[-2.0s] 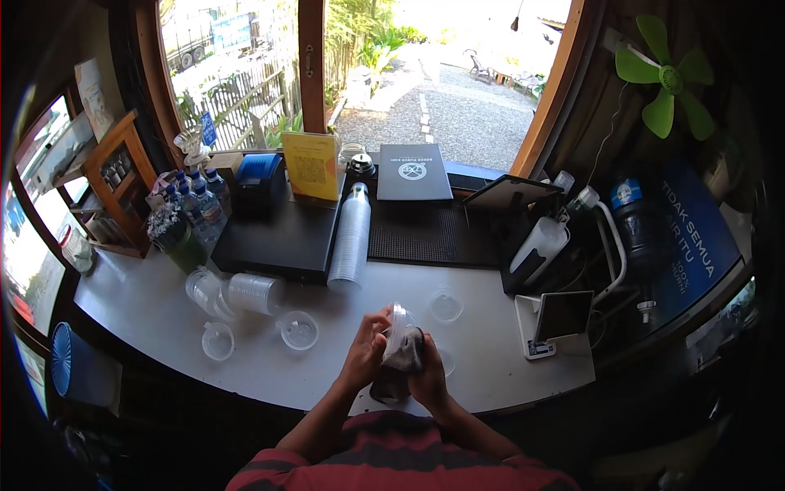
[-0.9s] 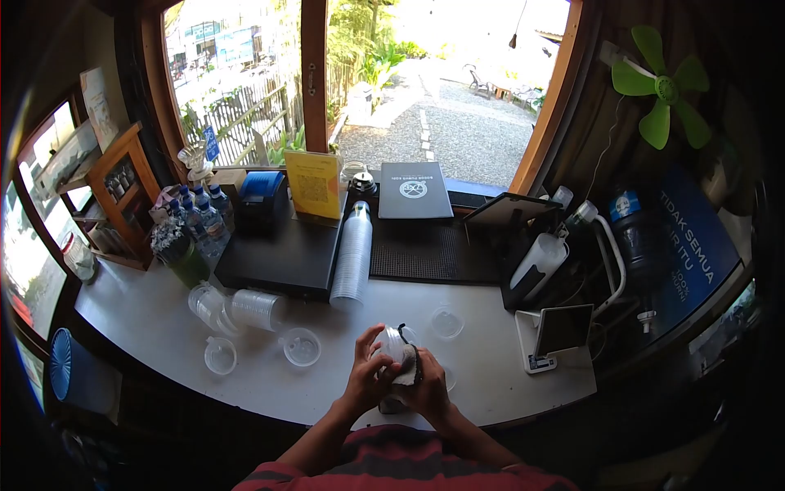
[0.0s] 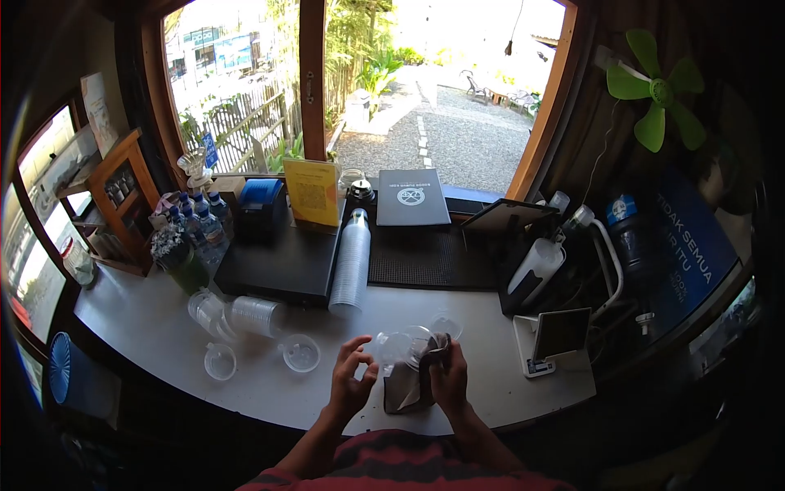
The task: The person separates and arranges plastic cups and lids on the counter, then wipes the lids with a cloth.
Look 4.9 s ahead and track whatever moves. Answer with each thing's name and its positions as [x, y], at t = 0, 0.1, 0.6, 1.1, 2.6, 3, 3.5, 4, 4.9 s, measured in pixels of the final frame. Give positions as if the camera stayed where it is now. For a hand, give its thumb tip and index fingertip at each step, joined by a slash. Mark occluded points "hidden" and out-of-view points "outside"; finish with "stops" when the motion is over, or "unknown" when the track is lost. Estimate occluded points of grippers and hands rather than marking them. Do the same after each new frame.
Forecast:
grey-brown cloth: [411, 383] [415, 377] [412, 375] [411, 375] [403, 379] [432, 380] [469, 356] [460, 359] [383, 379]
clear plastic lid: [390, 351] [347, 344] [296, 340] [297, 346] [297, 346] [297, 346] [297, 346] [298, 342] hidden
clear plastic lid: [417, 346] [428, 344] [424, 347] [362, 354] [396, 377] [393, 364] [406, 340] stops
left hand: [376, 365]/[371, 364] [350, 357]/[343, 356] [332, 346]/[311, 331] [357, 349]/[364, 335] [389, 360]/[388, 358] [384, 343]/[386, 343] [341, 353]/[330, 339] [309, 354]/[305, 350] [397, 388]/[392, 354]
right hand: [436, 358]/[438, 345] [445, 351]/[446, 341] [435, 355]/[434, 345] [455, 349]/[432, 344] [419, 365]/[396, 367] [459, 346]/[444, 350] [527, 335]/[501, 319] [518, 334]/[490, 320] [388, 393]/[397, 350]

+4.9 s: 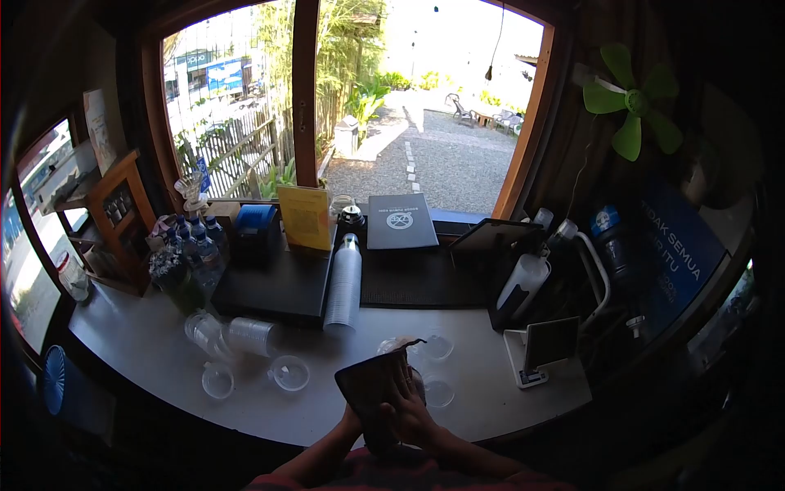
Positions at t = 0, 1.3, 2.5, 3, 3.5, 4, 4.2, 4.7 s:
grey-brown cloth: [378, 390] [405, 391] [472, 348] [490, 362] [450, 380] [436, 383] [443, 375] [438, 375]
clear plastic lid: [290, 373] [290, 373] [290, 373] [290, 373] [287, 371] [287, 367] [285, 367] [293, 345]
left hand: [392, 400]/[385, 368] [385, 372]/[389, 358] [378, 375]/[368, 361] [310, 388]/[301, 375] [300, 385]/[296, 376] [301, 385]/[297, 378] [298, 383]/[294, 378] [288, 358]/[285, 360]
right hand: [383, 403]/[390, 363] [415, 377]/[400, 377] [506, 345]/[488, 327] [521, 363]/[507, 342] [444, 367]/[449, 362] [408, 377]/[416, 367] [421, 370]/[428, 357] [425, 371]/[431, 352]

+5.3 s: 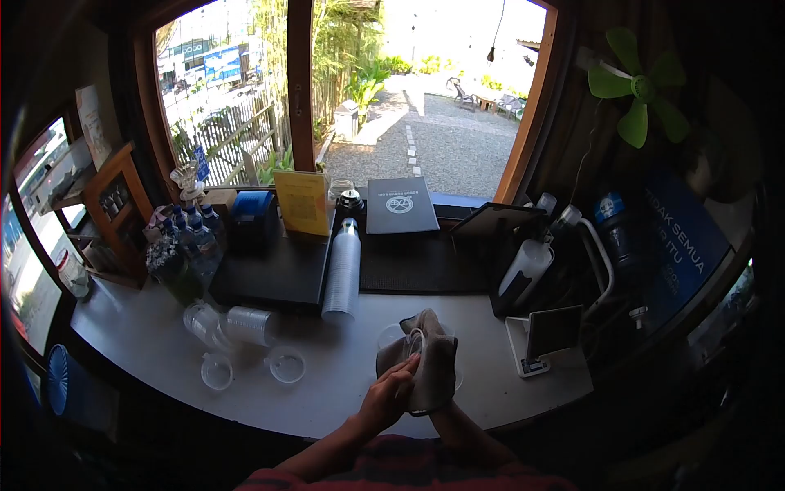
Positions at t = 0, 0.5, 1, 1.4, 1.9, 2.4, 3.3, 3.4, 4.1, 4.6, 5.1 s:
grey-brown cloth: [426, 361] [424, 363] [422, 368] [429, 365] [422, 388] [414, 402] [415, 391] [424, 382] [482, 359] [468, 364] [462, 365]
clear plastic lid: [415, 349] [408, 363] [408, 362] [420, 374] [396, 362] [396, 380] [390, 381] [390, 383] [382, 389] stops
left hand: [414, 382]/[408, 375] [405, 392]/[400, 378] [408, 394]/[406, 382] [411, 400]/[416, 390] [377, 358]/[379, 348] [393, 365]/[384, 352] [390, 366]/[393, 357] [389, 367]/[392, 359] [333, 367]/[320, 348] [299, 369]/[295, 363] [289, 368]/[289, 361]
right hand: [430, 352]/[419, 339] [401, 382]/[394, 366] [396, 371]/[407, 353] [412, 357]/[413, 342] [431, 361]/[421, 362] [413, 377]/[400, 379] [432, 362]/[414, 366] [446, 355]/[424, 355] [517, 351]/[498, 331] [507, 359]/[489, 341] [497, 355]/[479, 337]

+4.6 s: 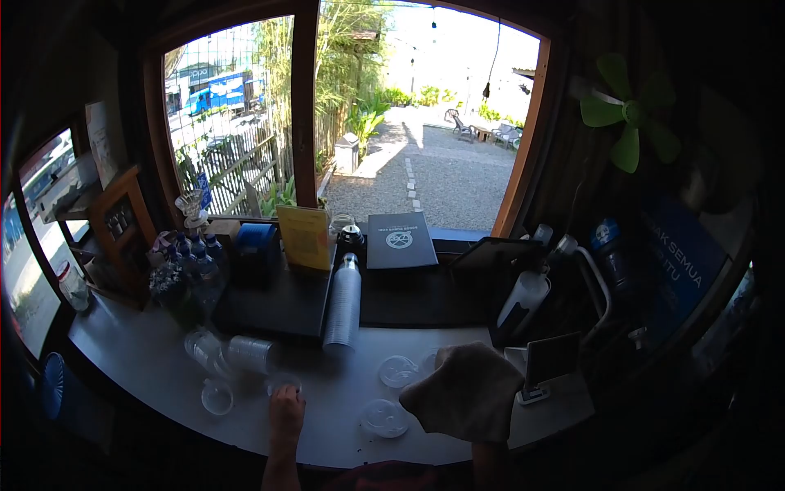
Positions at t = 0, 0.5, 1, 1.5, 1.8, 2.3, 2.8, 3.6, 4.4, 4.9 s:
grey-brown cloth: [466, 393] [461, 394] [461, 397] [459, 396] [446, 396] [430, 394] [425, 400] [425, 417] [416, 402] [396, 403]
clear plastic lid: [285, 388] [284, 382] [284, 388] [281, 384] [313, 371] [421, 389] [421, 391] [404, 391] [365, 387] [379, 387]
left hand: [300, 398]/[296, 392] [290, 397]/[290, 390] [292, 404]/[293, 398] [292, 397]/[286, 391] [322, 388]/[313, 386] [421, 427]/[419, 409] [421, 428]/[422, 414] [406, 420]/[406, 413] [370, 402]/[366, 374] [381, 412]/[379, 374]
right hand: [504, 387]/[486, 371] [494, 383]/[476, 367] [490, 382]/[471, 367] [488, 382]/[470, 366] [457, 385]/[441, 369] [412, 406]/[409, 396] [438, 383]/[411, 382] [429, 391]/[422, 387] [447, 384]/[427, 382] [393, 416]/[379, 412]

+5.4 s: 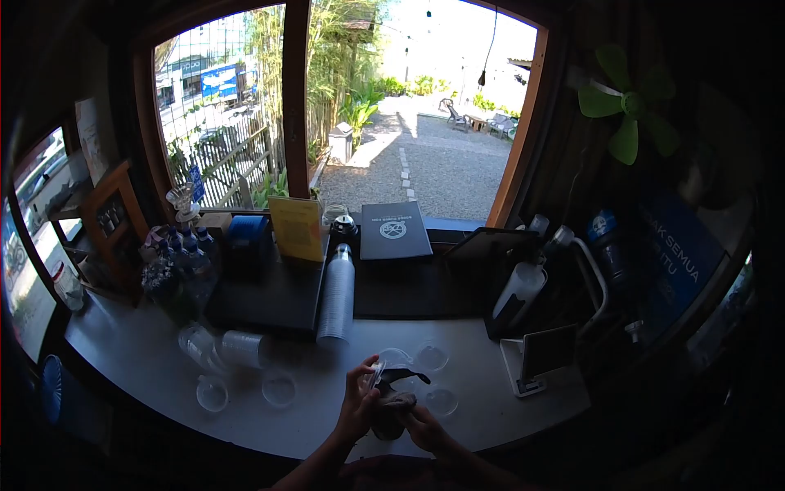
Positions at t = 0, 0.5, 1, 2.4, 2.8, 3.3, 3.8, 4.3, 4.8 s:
grey-brown cloth: [395, 401] [455, 374] [468, 367] [419, 385] [400, 398] [421, 406] [453, 463] [444, 484] [497, 438]
clear plastic lid: [373, 377] [377, 397] [366, 402] stops
clear plastic lid: [278, 389] [278, 389] [280, 387] [400, 393] [371, 381] [407, 407] [427, 452] [417, 479] [424, 428]
left hand: [377, 389]/[371, 367] [398, 406]/[379, 376] [297, 403]/[292, 391] [407, 428]/[401, 411] [366, 401]/[372, 401] [396, 432]/[400, 430] [394, 438]/[391, 429] [410, 469]/[395, 463] [411, 417]/[386, 397]
right hand: [399, 409]/[386, 408] [497, 360]/[475, 351] [516, 362]/[494, 345] [390, 413]/[397, 402] [385, 424]/[386, 400] [403, 427]/[406, 408] [425, 455]/[415, 441] [438, 462]/[420, 465] [531, 415]/[520, 408]

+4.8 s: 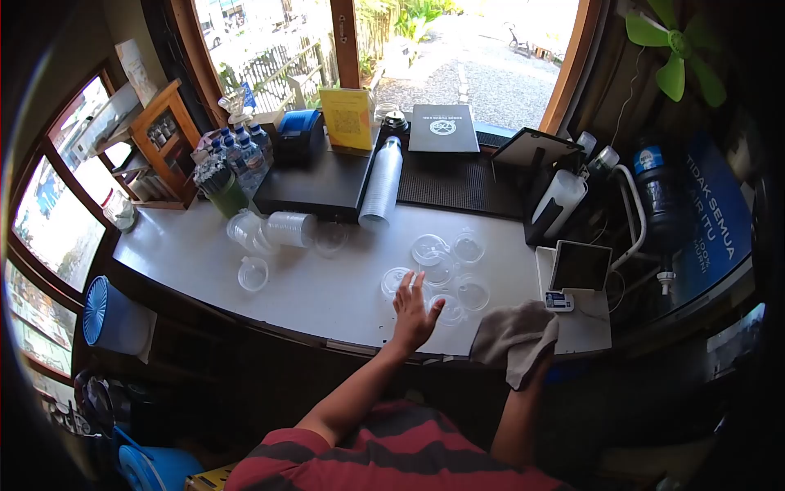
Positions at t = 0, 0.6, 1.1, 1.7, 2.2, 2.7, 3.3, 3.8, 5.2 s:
grey-brown cloth: [515, 340] [489, 335] [418, 277] [454, 273] [450, 267] [446, 265] [453, 271] [413, 288] [504, 241]
clear plastic lid: [330, 239] [336, 249] [403, 261] [444, 254] [438, 248] [425, 255] [421, 263] [399, 260] [417, 276]
left hand: [437, 301]/[416, 276] [340, 264]/[340, 257] [406, 304]/[396, 289] [434, 295]/[427, 275] [430, 269]/[427, 263] [423, 276]/[417, 264] [396, 245]/[405, 246] [385, 237]/[394, 235] [422, 283]/[415, 268]
right hand: [551, 323]/[542, 311] [538, 326]/[516, 308] [385, 305]/[386, 295] [426, 282]/[431, 269] [419, 278]/[424, 268] [449, 261]/[443, 250] [453, 253]/[441, 247] [408, 292]/[401, 277] [527, 228]/[503, 226]

